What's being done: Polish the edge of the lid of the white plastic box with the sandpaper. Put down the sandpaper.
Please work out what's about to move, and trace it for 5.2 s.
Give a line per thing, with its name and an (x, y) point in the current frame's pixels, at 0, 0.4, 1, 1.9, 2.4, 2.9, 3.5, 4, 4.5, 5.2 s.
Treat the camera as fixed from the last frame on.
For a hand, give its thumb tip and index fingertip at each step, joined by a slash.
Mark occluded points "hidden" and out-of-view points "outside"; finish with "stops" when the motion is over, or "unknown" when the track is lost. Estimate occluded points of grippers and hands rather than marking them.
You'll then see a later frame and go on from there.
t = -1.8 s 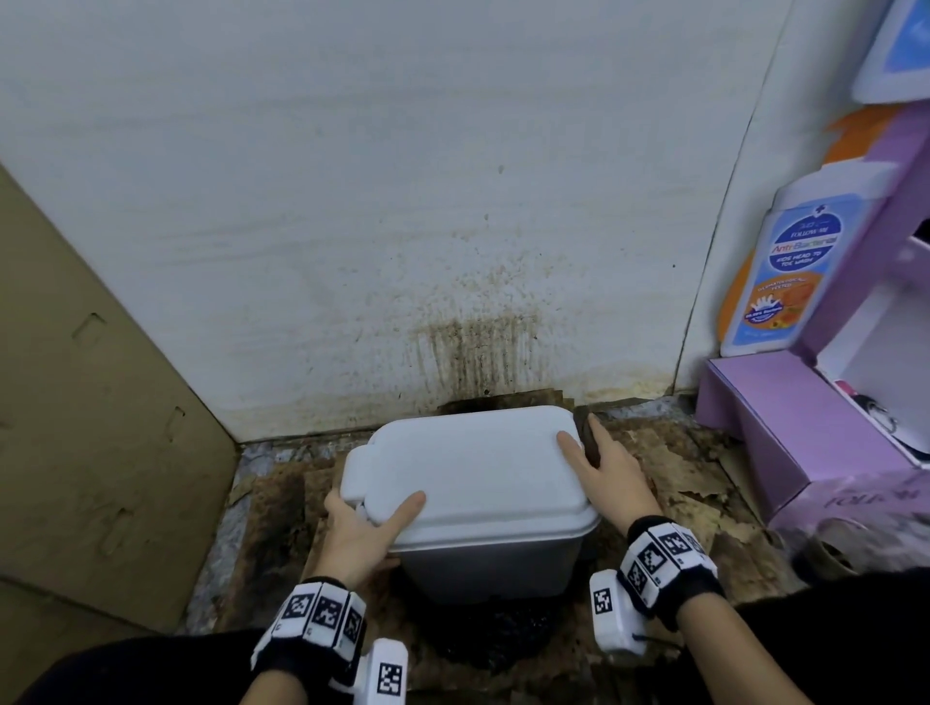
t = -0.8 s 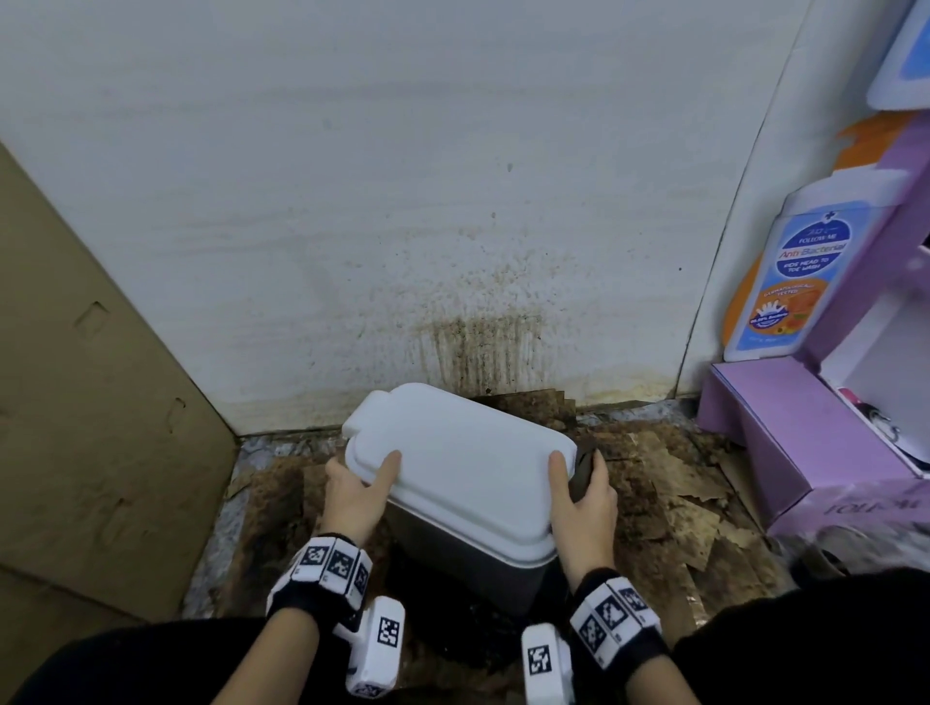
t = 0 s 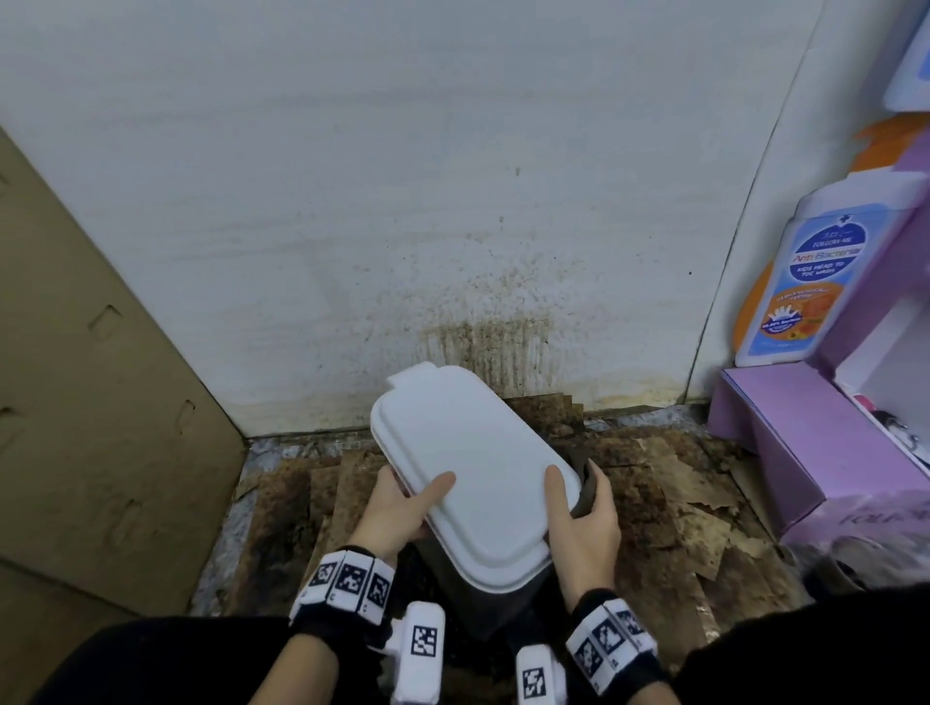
dark folded sandpaper: (584, 490) (582, 522) (565, 467) (471, 447) (464, 496) (470, 409) (456, 507) (463, 429) (461, 450) (495, 513)
left hand: (452, 478)/(423, 466) (452, 470)/(432, 455) (481, 502)/(447, 496) (408, 507)/(412, 477) (407, 523)/(406, 486) (410, 517)/(407, 481) (410, 526)/(411, 489) (413, 518)/(411, 484) (409, 519)/(411, 485) (507, 516)/(485, 477)
right hand: (554, 467)/(587, 455) (564, 493)/(593, 485) (529, 454)/(556, 433) (465, 466)/(468, 428) (429, 543)/(422, 486) (461, 416)/(446, 383) (451, 554)/(422, 507) (457, 437)/(434, 407) (454, 482)/(425, 449) (520, 462)/(506, 434)

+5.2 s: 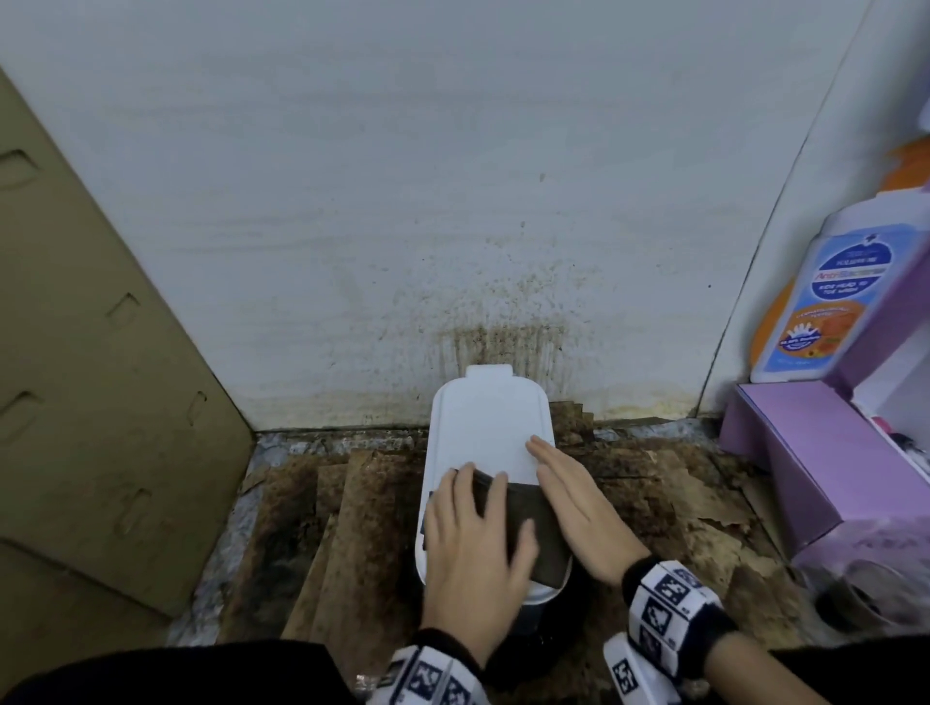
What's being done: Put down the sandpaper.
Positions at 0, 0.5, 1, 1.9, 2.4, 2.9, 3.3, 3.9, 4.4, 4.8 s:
dark folded sandpaper: (511, 520) (488, 495) (479, 428) (479, 549) (460, 546) (452, 548) (505, 548) (475, 521) (489, 524) (544, 502)
left hand: (525, 524)/(502, 483) (502, 481)/(440, 450) (488, 421)/(436, 387) (446, 524)/(443, 484) (458, 597)/(456, 472) (453, 596)/(447, 461) (460, 598)/(450, 468) (443, 503)/(432, 478) (445, 502)/(426, 523) (502, 470)/(488, 487)
right hand: (539, 470)/(525, 441) (543, 473)/(525, 442) (543, 469)/(529, 440) (485, 557)/(480, 481) (492, 580)/(479, 516) (474, 581)/(459, 521) (543, 571)/(520, 512) (512, 512)/(500, 466) (524, 514)/(548, 489) (581, 495)/(592, 515)

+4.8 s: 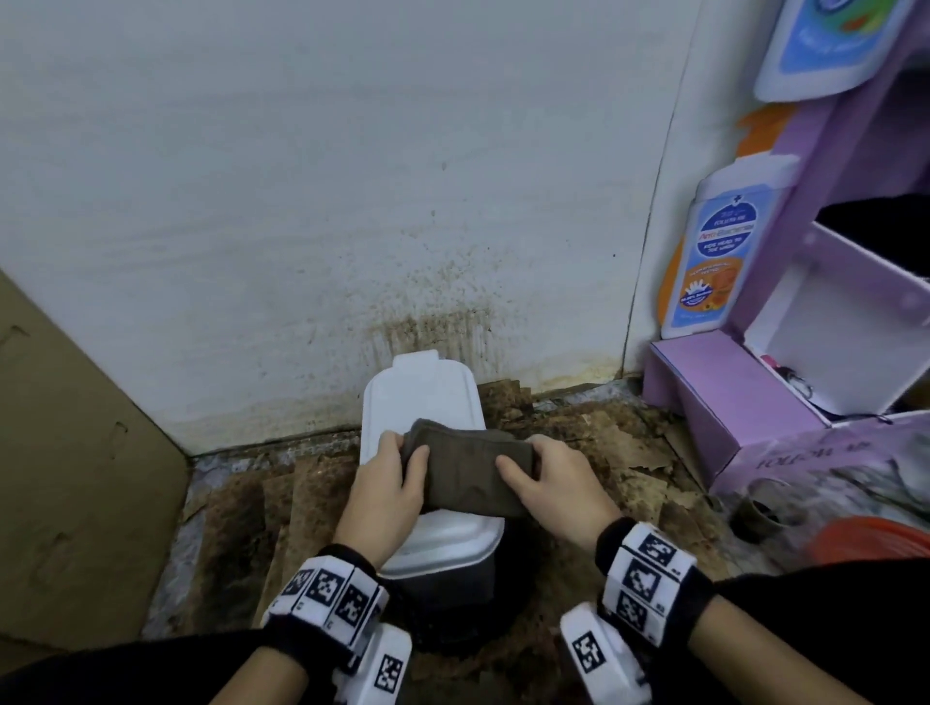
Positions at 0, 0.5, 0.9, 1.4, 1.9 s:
dark folded sandpaper: (466, 468) (882, 363) outside (859, 635) (843, 633)
left hand: (425, 445)/(413, 463) (815, 318)/(781, 326) (909, 511)/(884, 502) (832, 583)/(816, 575) (820, 589)/(812, 569)
right hand: (499, 456)/(512, 472) outside outside (900, 669)/(906, 696) (892, 670)/(902, 698)

